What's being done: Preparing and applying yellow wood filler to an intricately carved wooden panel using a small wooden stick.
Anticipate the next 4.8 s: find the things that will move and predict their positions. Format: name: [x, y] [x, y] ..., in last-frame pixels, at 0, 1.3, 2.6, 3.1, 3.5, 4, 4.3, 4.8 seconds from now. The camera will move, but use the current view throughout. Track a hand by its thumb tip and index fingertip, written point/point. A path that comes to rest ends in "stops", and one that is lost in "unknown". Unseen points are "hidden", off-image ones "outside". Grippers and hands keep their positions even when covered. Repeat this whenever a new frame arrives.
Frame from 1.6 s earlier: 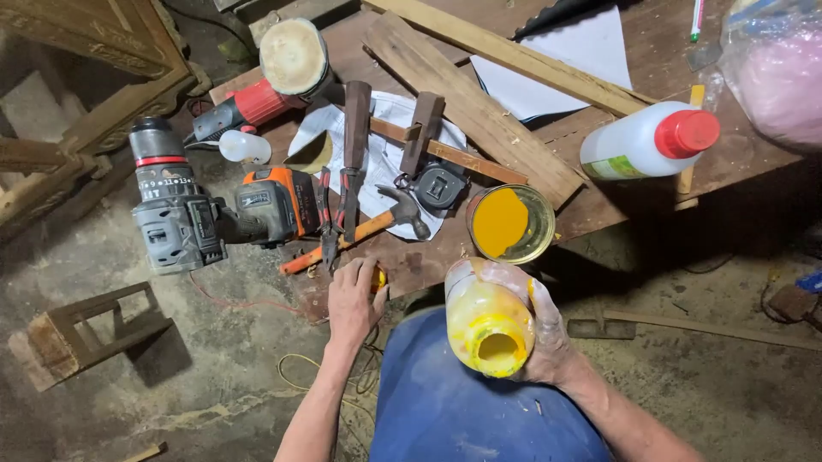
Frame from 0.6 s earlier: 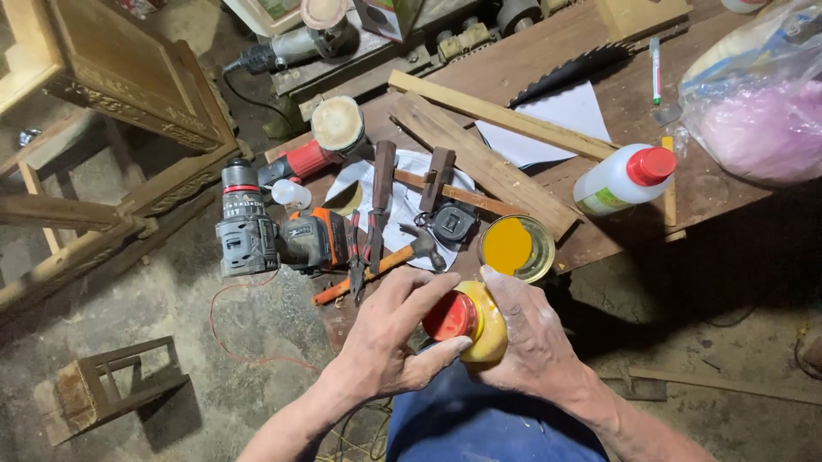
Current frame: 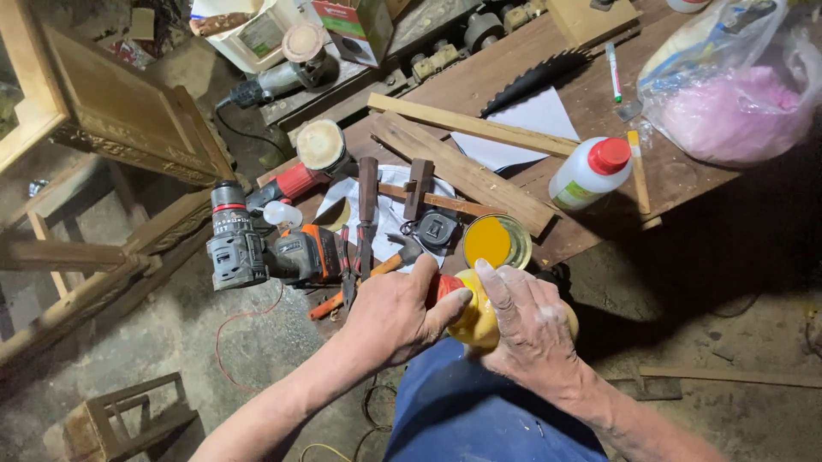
yellow plastic bottle: [483, 313] [534, 291] [672, 340] [693, 352] outside [620, 82] [605, 75] [601, 73]
red bottle cap: [446, 293] [499, 272] hidden hidden hidden [655, 40] [631, 22] [635, 24]
pink plastic bag of powder: [730, 113] [730, 113] [730, 113] [730, 113] [730, 113] [730, 113] [730, 113] [708, 121]
left hand: [465, 297]/[423, 284] [484, 296]/[493, 244] [694, 314]/[711, 335] [719, 343]/[756, 343] outside/[808, 183] [640, 65]/[639, 35] [608, 75]/[644, 5] [811, 105]/[801, 103]
right hand: [471, 326]/[484, 266] [513, 302]/[533, 239] [675, 334]/[693, 287] [641, 375]/[714, 303] [759, 258]/outside [746, 133]/[753, 101] outside [769, 122]/[769, 91]

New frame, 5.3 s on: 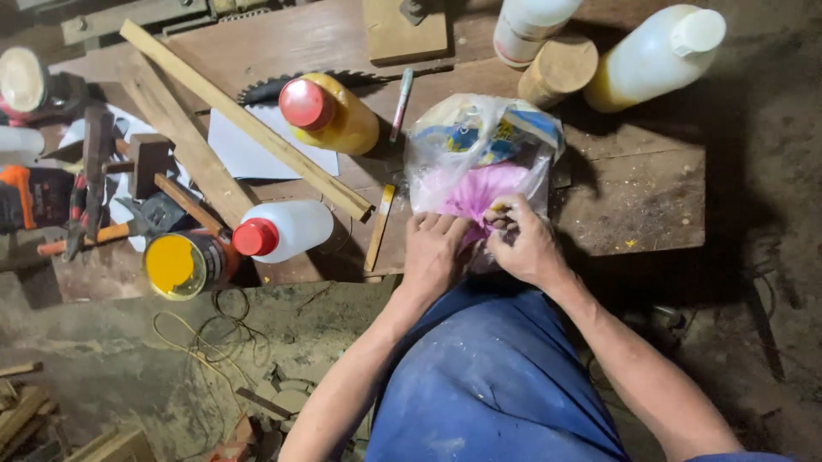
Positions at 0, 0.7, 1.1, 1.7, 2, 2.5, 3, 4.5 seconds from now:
pink plastic bag of powder: [473, 199] [475, 197] [472, 195] [480, 200] [474, 204] [481, 202] [481, 212] [491, 219]
left hand: [478, 244]/[469, 233] [481, 236]/[473, 226] [482, 232]/[477, 226] [488, 256]/[487, 234] [485, 250]/[482, 247] [461, 222]/[462, 224] [445, 207]/[443, 203] [470, 233]/[471, 230]
right hand: [488, 233]/[490, 210] [482, 214]/[488, 210] [503, 206]/[503, 199] [497, 197]/[499, 181] [503, 191]/[513, 164] [502, 215]/[515, 175] [512, 202]/[516, 182] [517, 292]/[530, 294]

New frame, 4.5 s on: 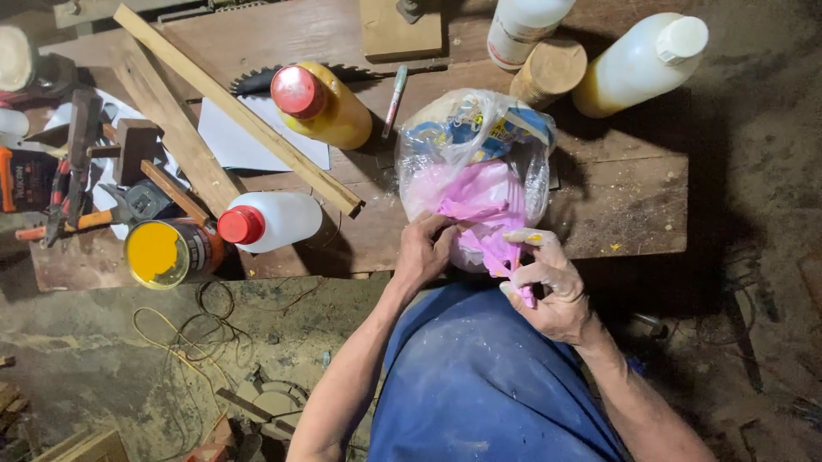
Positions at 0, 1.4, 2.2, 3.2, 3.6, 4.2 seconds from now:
pink plastic bag of powder: [478, 216] [472, 223] [482, 218] [462, 210] stops
small wooden stick: hidden [215, 323] [106, 294] [343, 248] [437, 230] [436, 235]
left hand: [456, 228]/[458, 226] [214, 345]/[219, 337] [130, 322]/[121, 314] [446, 234]/[441, 237] [436, 229]/[440, 228] [421, 244]/[426, 238]
right hand: [500, 284]/[513, 287] [514, 265]/[529, 273] [520, 250]/[530, 258] [500, 285]/[509, 281] [502, 282]/[512, 278] [507, 272]/[517, 268]

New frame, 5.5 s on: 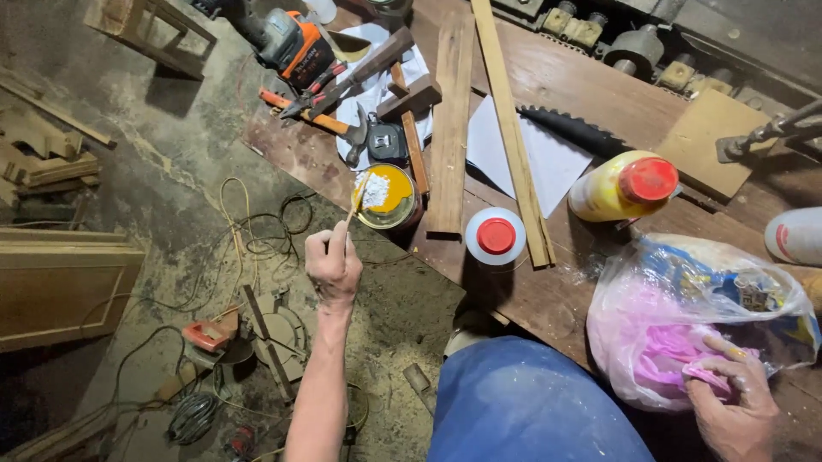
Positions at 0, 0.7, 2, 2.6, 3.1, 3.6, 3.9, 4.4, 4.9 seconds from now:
pink plastic bag of powder: [661, 349] [666, 346] [676, 349] [699, 366] [721, 357] [707, 348] [723, 350] [682, 353] [669, 336]
small wooden stick: [355, 205] [364, 225] [436, 206] stops
left hand: [341, 233]/[342, 223] [363, 257]/[357, 243] [425, 230]/[416, 227] [712, 356]/[730, 353] [740, 435]/[788, 404] [701, 416]/[720, 401] [736, 388]/[738, 381] [716, 333]/[727, 334] [686, 381]/[691, 371]
right hand: [689, 369]/[697, 368] [708, 383]/[711, 381] [704, 388]/[711, 381] [724, 446]/[726, 431] [701, 378]/[711, 381] [685, 376]/[724, 342] [734, 365]/[739, 350] [725, 358]/[733, 353] [701, 356]/[696, 373]

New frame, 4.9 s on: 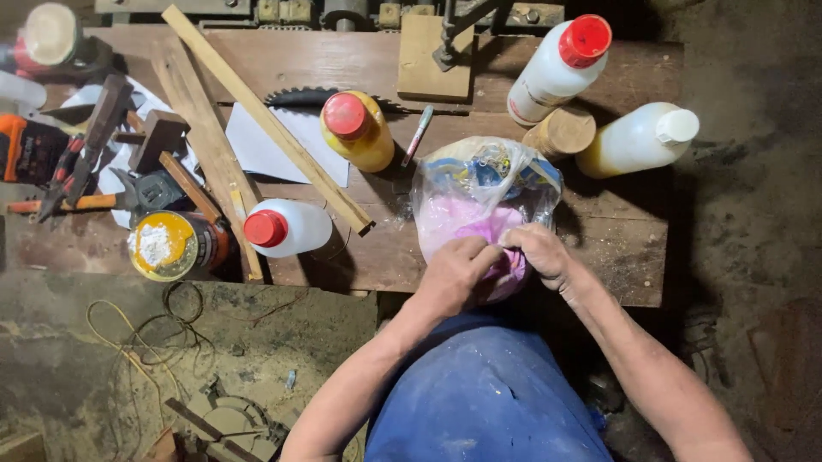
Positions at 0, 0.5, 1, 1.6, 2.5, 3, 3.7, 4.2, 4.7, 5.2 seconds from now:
pink plastic bag of powder: [469, 237] [477, 241] [477, 233] [469, 226] [481, 222] [485, 219] [479, 216] [497, 240] [476, 233] [472, 236]
left hand: [495, 267]/[494, 257] [445, 280]/[441, 281] [505, 251]/[507, 247] [521, 233]/[532, 216] [534, 226]/[540, 215] [533, 233]/[532, 222] [514, 256]/[514, 239] [477, 254]/[470, 241] [494, 272]/[493, 255] [502, 274]/[489, 251]
right hand: [499, 239]/[502, 256] [542, 200]/[544, 225] [518, 253]/[521, 204] [530, 215]/[526, 222] [538, 227]/[548, 208] [550, 230]/[559, 213] [553, 229]/[547, 233] [542, 255]/[540, 252] [511, 258]/[515, 265] [508, 256]/[508, 249]

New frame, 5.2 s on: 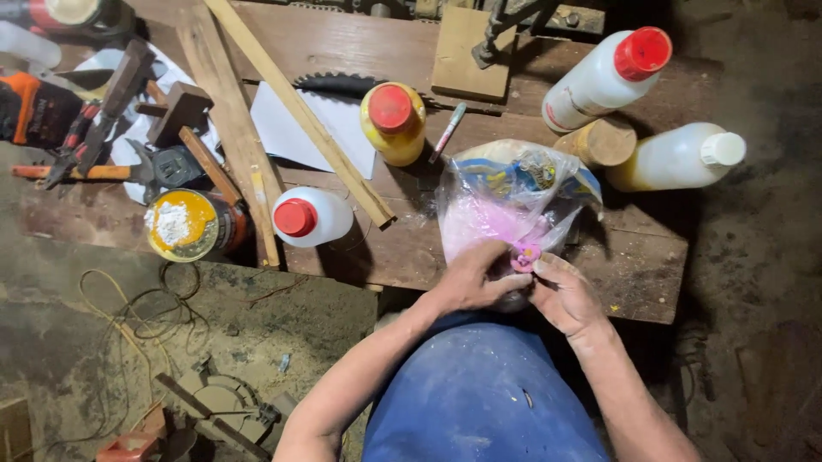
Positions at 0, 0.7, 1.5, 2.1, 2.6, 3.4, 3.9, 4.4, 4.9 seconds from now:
small wooden stick: [263, 216] [263, 216] [203, 295] [145, 250] [128, 258] [145, 257] [137, 264] [152, 260] [154, 254]
left hand: [527, 280]/[514, 256] [286, 287]/[281, 299] [116, 340]/[111, 323] [61, 286]/[66, 267] [71, 262]/[78, 250] [91, 266]/[98, 253] [53, 280]/[83, 273] [87, 267]/[115, 258] [88, 260]/[111, 250]
right hand: [531, 262]/[531, 254] [583, 267]/[592, 244] [180, 296]/[185, 314] [161, 270]/[201, 186] [171, 268]/[216, 196] stops

